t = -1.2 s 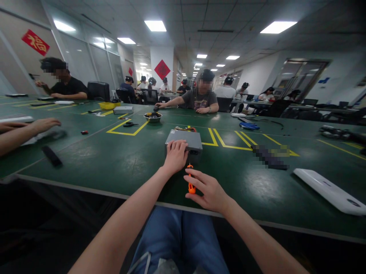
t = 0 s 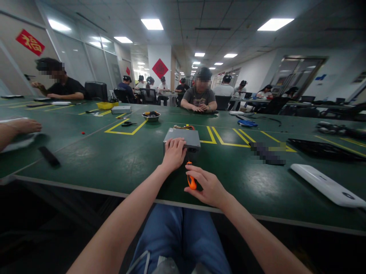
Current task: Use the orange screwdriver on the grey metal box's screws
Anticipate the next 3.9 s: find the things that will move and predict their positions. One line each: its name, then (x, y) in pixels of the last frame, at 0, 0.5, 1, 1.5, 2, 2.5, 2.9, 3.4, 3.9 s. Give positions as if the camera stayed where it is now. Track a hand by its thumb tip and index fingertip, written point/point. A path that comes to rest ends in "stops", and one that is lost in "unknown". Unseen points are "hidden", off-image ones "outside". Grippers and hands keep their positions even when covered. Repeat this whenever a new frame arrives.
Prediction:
orange and black screwdriver: (190, 174) (203, 171) (203, 170) (202, 170) (204, 175) (200, 175) stops
right hand: (187, 190)/(187, 176) (202, 181)/(197, 172) (202, 181)/(198, 172) (202, 185)/(197, 171) (207, 190)/(199, 178) (197, 191)/(199, 179) (200, 188)/(197, 178) (199, 189)/(195, 178) (198, 190)/(192, 178)

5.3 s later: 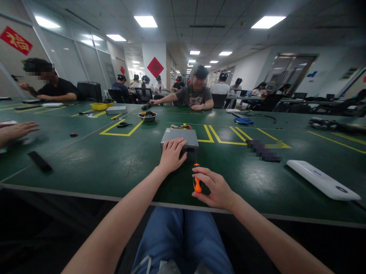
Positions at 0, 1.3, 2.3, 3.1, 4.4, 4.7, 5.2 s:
right hand: (194, 194)/(193, 178) (194, 194)/(190, 179) (195, 191)/(193, 180) (202, 189)/(197, 175) (196, 189)/(191, 179) (194, 187)/(189, 178) (190, 192)/(184, 175)

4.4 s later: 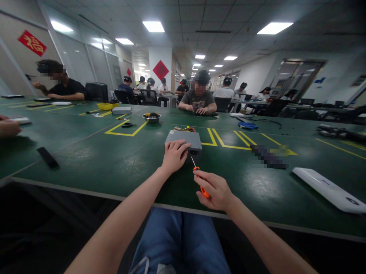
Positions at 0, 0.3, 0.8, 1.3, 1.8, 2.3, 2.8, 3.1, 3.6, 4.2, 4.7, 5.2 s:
orange and black screwdriver: (200, 178) (198, 176) (194, 176) (194, 174) (190, 171) (190, 173) (190, 176) (186, 176) (188, 175) stops
left hand: (187, 152)/(190, 146) (186, 152)/(190, 146) (186, 152)/(191, 145) (190, 157)/(191, 153) (190, 156)/(190, 156) (186, 152)/(190, 145) stops
right hand: (199, 192)/(194, 181) (196, 190)/(192, 180) (193, 194)/(187, 177) (188, 187)/(191, 177) (193, 192)/(185, 183) (186, 192)/(183, 183) (185, 191)/(186, 183) (184, 193)/(182, 182) (185, 193)/(183, 181) (185, 193)/(186, 182) (184, 193)/(186, 181) (186, 193)/(184, 179)

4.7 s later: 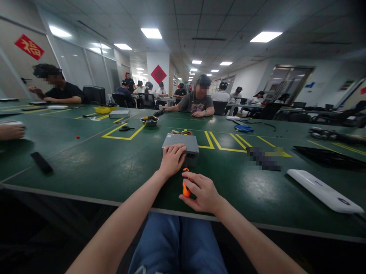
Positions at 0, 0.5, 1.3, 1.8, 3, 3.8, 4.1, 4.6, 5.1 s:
orange and black screwdriver: (186, 180) (187, 180) (188, 181) (192, 180) (189, 178) (195, 179) (204, 180) (209, 180) (201, 182)
right hand: (181, 196)/(183, 184) (183, 197)/(181, 182) (181, 200)/(185, 185) (184, 196)/(187, 181) (188, 187)/(183, 179) (191, 178)/(192, 180) (201, 178)/(202, 182) (206, 178)/(206, 180) (196, 193)/(196, 180)

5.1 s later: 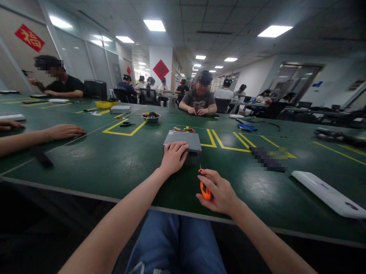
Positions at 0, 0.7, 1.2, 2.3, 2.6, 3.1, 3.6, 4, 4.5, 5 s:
right hand: (198, 193)/(198, 179) (203, 199)/(199, 181) (200, 198)/(199, 184) (202, 197)/(199, 184) (200, 203)/(199, 183) (198, 200)/(200, 185) stops

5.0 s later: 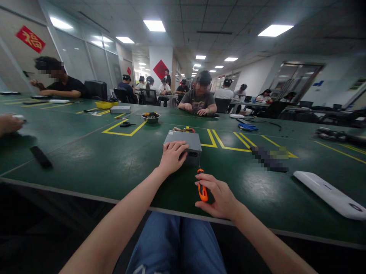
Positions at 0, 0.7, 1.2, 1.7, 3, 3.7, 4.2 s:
orange and black screwdriver: (202, 183) (196, 182) (195, 181) (196, 180) (197, 172) (203, 178) (195, 176)
right hand: (197, 202)/(197, 184) (196, 200)/(190, 186) (194, 199)/(189, 185) (194, 196)/(191, 183) (204, 177)/(204, 167) (203, 185)/(202, 172) (196, 184)/(191, 177)

